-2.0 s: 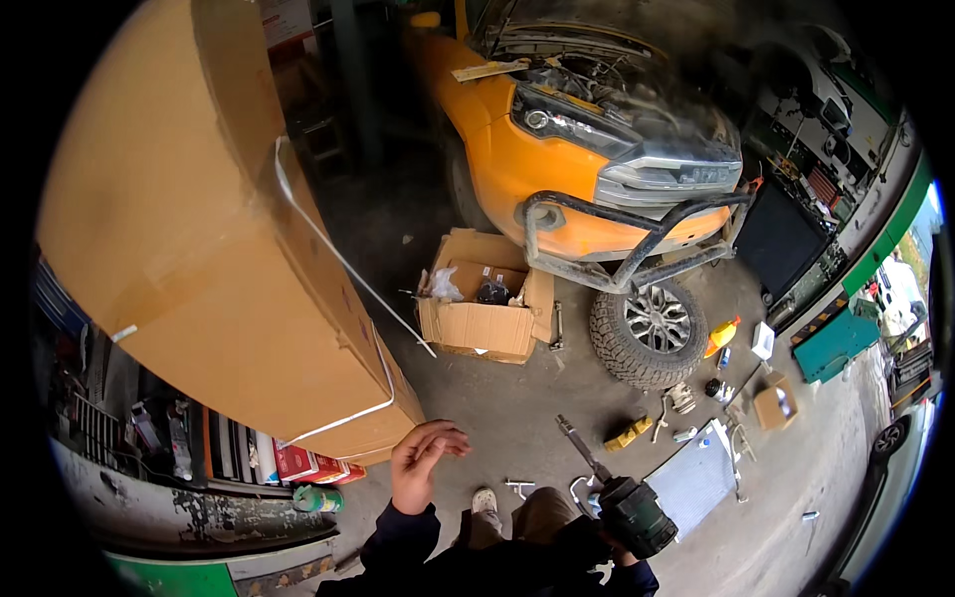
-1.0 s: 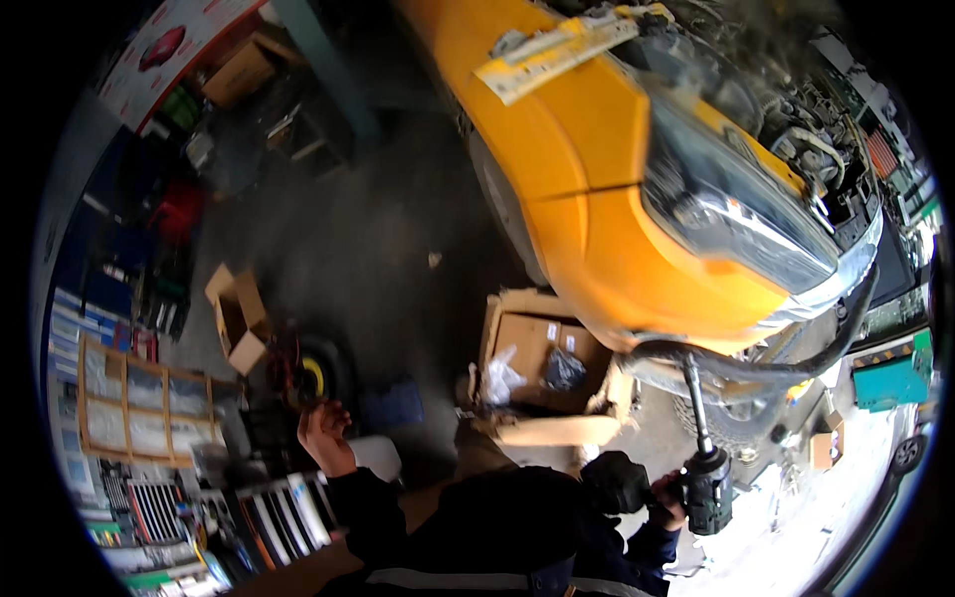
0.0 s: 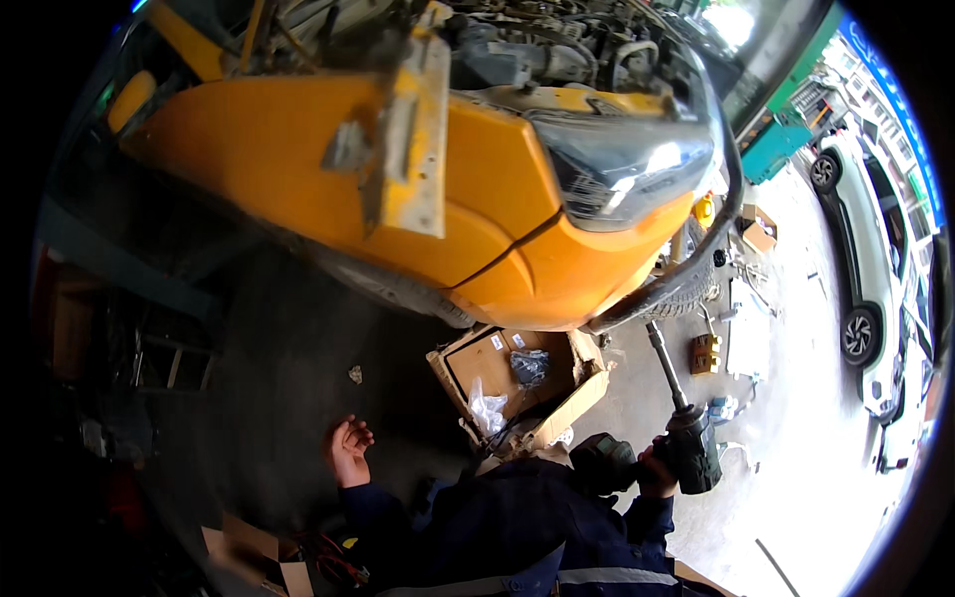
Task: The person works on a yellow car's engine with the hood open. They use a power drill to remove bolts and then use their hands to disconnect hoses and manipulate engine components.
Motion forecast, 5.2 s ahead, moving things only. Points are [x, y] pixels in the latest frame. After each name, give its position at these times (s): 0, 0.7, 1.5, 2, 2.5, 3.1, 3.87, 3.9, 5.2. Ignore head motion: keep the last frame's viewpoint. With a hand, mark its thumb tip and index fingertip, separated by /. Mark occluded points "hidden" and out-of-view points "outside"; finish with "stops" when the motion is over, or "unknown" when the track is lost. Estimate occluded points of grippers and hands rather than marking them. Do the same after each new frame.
cordless impact drill with socket extension: [689, 446] [732, 433] [736, 406] [790, 138] outside outside outside outside outside
left hand: [342, 424]/[349, 419] [485, 408]/[490, 406] [510, 361]/[528, 305] [430, 172]/[428, 141] [311, 352]/[314, 351] [421, 431]/[426, 433] [446, 442]/[449, 440] [449, 442]/[449, 441] [456, 459]/[456, 454]
right hand: [648, 462]/[662, 437] [709, 445]/[708, 429] [709, 410]/[717, 392] [756, 150]/[770, 120] outside outside outside outside outside

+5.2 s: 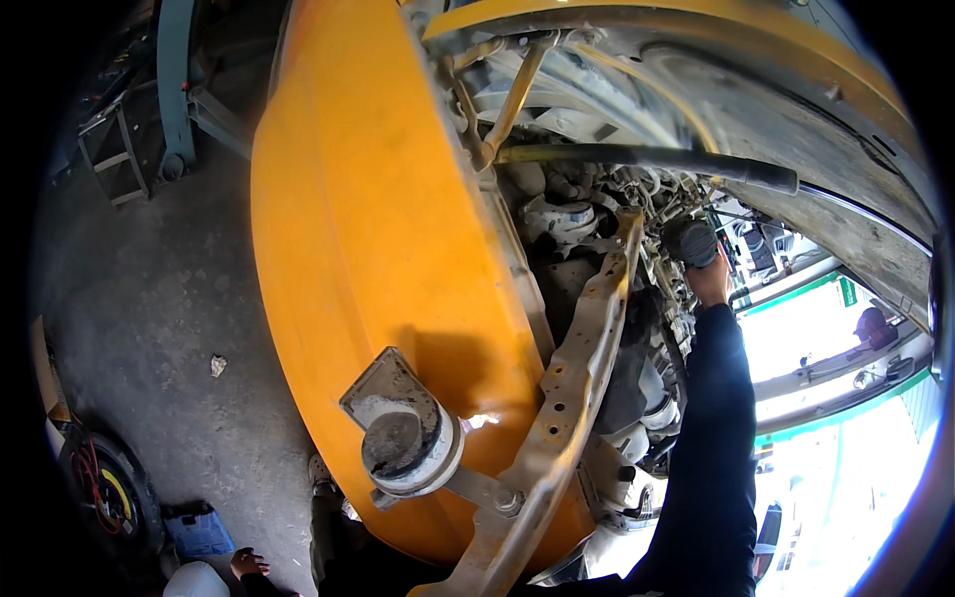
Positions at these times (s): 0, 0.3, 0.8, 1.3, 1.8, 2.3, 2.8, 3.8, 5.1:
cordless impact drill with socket extension: [692, 243] [681, 248] [690, 242] [687, 236] [677, 237] [719, 249] [792, 563] outside hidden
left hand: [247, 550]/[249, 545] [250, 552]/[252, 547] [254, 554]/[254, 548] [247, 556]/[249, 551] [261, 561]/[260, 555] [253, 549]/[255, 545] [253, 518]/[256, 510] outside outside
right hand: [694, 265]/[701, 259] [687, 270]/[694, 265] [691, 267]/[699, 261] [685, 261]/[693, 258] [684, 262]/[694, 257] [717, 271]/[726, 263] [770, 541]/[793, 521] outside outside

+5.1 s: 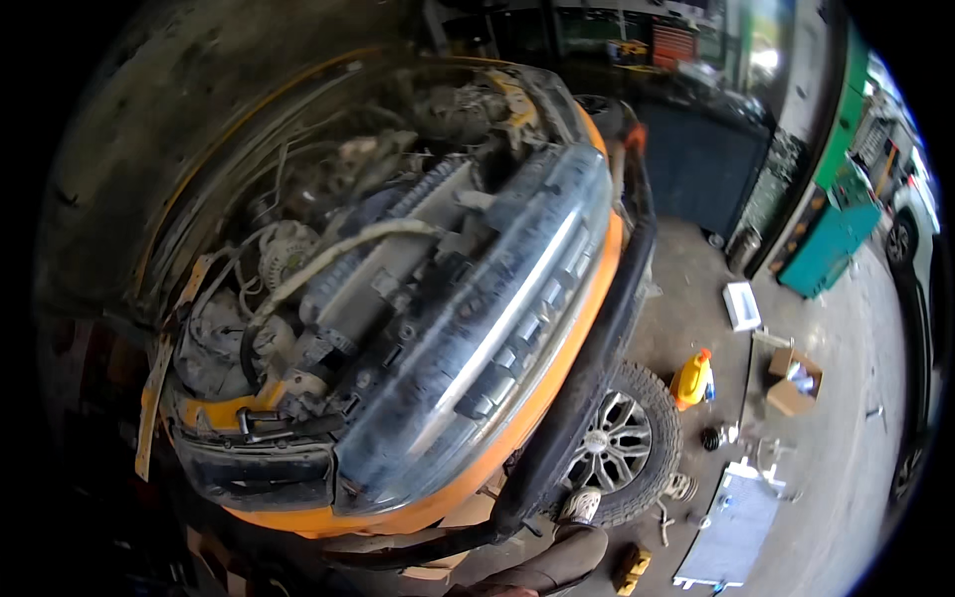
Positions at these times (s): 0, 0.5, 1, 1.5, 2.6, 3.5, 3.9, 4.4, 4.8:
bent silver twin pipe with rubber hose: hidden [274, 146] [274, 146] [276, 168] [264, 165] [273, 157] [276, 146] stops
left hand: outside [345, 435]/[353, 425] [193, 243]/[195, 242] [249, 228]/[249, 229] [248, 187]/[246, 190] [251, 188]/[247, 195] [248, 207]/[243, 205] [240, 201]/[237, 199] [243, 208]/[238, 205]
right hand: [587, 590]/[596, 590] [672, 260]/[672, 257] [300, 88]/[302, 87] [270, 192]/[272, 180] [263, 165]/[264, 157] [266, 132]/[270, 121] [300, 103]/[307, 96] [303, 117]/[306, 105] [306, 115]/[307, 108]

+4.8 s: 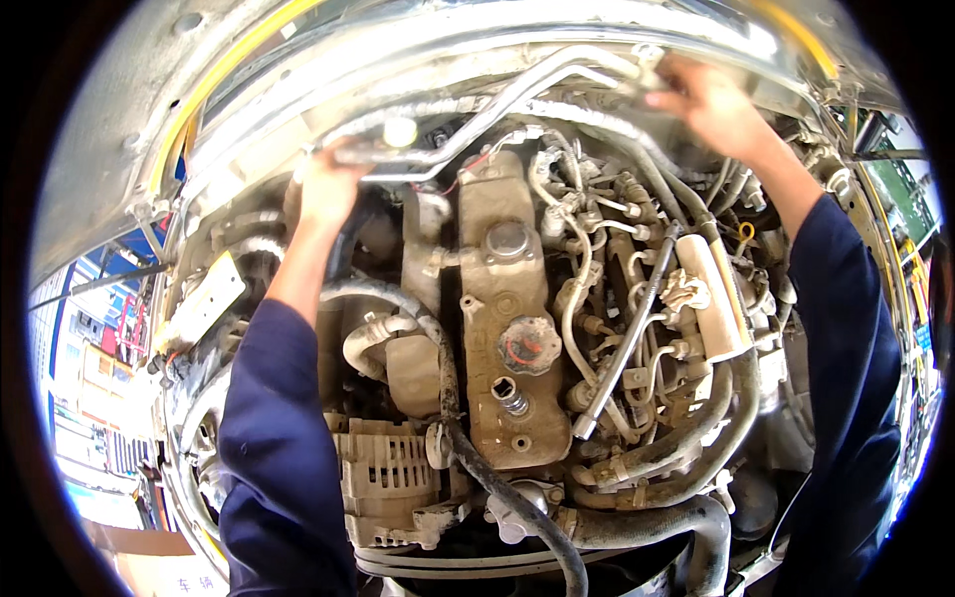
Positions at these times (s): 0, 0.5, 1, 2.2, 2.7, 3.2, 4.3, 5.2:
bent silver twin pipe with rubber hose: [504, 101] [490, 118] stops
left hand: [364, 166]/[359, 144] [387, 164]/[359, 164] [394, 157]/[363, 156] [385, 154]/[364, 157] [287, 282]/[292, 275] unknown
right hand: [644, 98]/[653, 75] [628, 103]/[639, 76] [565, 90]/[626, 118] [574, 89]/[620, 106] [841, 413]/[861, 336] unknown

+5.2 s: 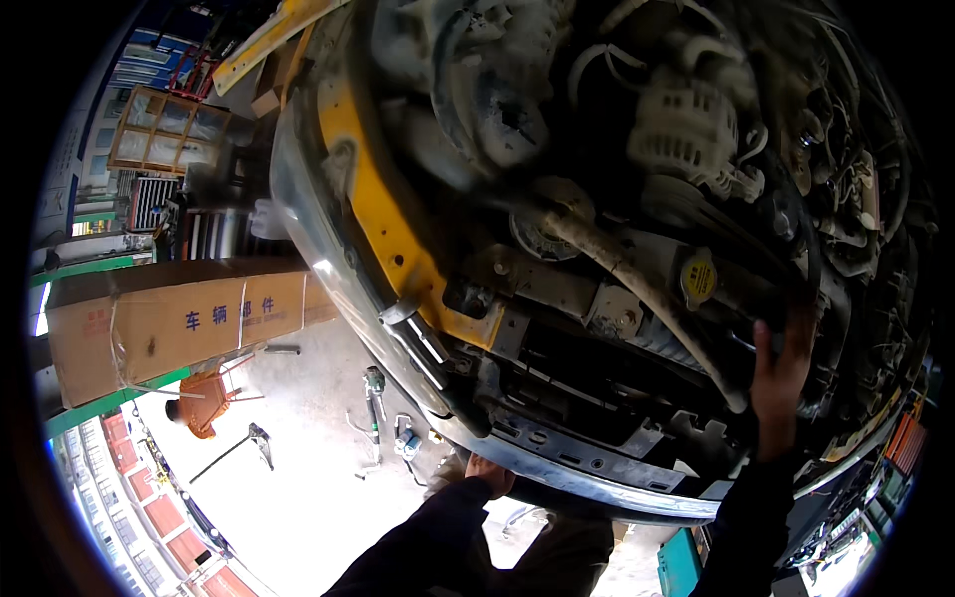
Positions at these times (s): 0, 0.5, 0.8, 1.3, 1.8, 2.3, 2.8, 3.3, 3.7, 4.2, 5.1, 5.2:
left hand: [512, 468]/[514, 449] [460, 484]/[468, 481] [380, 73]/[397, 51] [393, 141]/[411, 117] [390, 136]/[410, 117] [358, 92]/[374, 78] [126, 372]/[178, 397] [626, 27]/[631, 42] outside outside unknown
right hand: [763, 318]/[789, 283] [735, 311]/[778, 281] [749, 317]/[789, 295] [740, 304]/[782, 284] [736, 297]/[779, 284] [706, 292]/[770, 273] [706, 293]/[771, 282] [708, 307]/[767, 286] [700, 308]/[760, 286] [699, 303]/[756, 285] stops

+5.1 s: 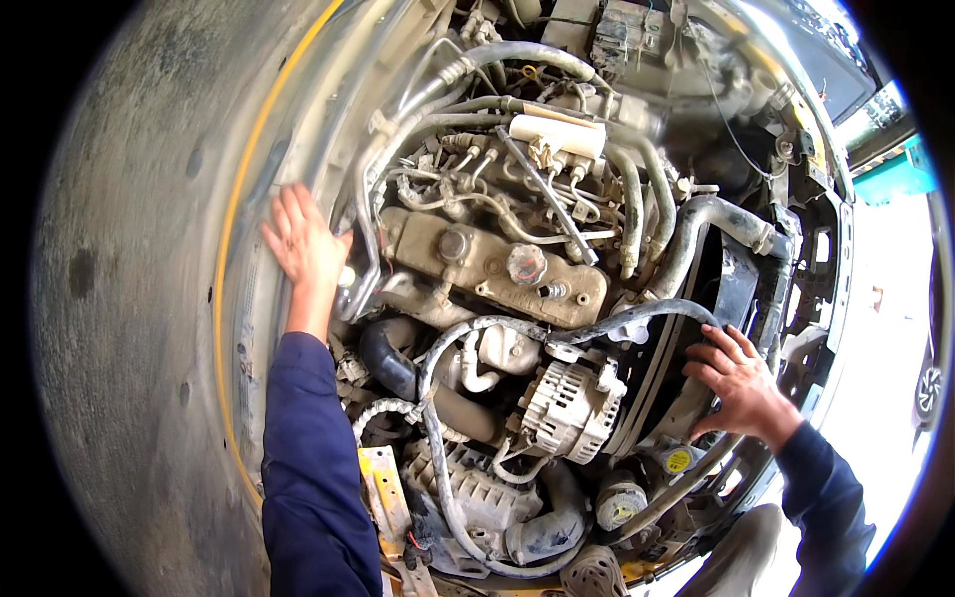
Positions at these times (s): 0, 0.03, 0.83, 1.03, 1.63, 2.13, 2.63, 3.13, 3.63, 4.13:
bent silver twin pipe with rubber hose: [363, 191] [363, 191] [363, 191] [363, 191] [372, 191] [376, 193] [383, 200] [381, 195] [361, 181] [361, 181]
left hand: [343, 234]/[298, 183] [343, 235]/[298, 183] [335, 230]/[303, 181] [333, 230]/[300, 183] [337, 225]/[306, 178] [336, 227]/[305, 181] [330, 226]/[304, 182] [329, 226]/[304, 182] [321, 228]/[296, 183] [329, 222]/[305, 178]
right hand: [697, 435]/[692, 372] [697, 435]/[692, 372] [672, 417]/[680, 352] [431, 255]/[474, 233] [354, 159]/[366, 175] [361, 156]/[367, 170] [374, 160]/[376, 169] [369, 156]/[371, 164] [567, 316]/[564, 303] [795, 439]/[821, 421]

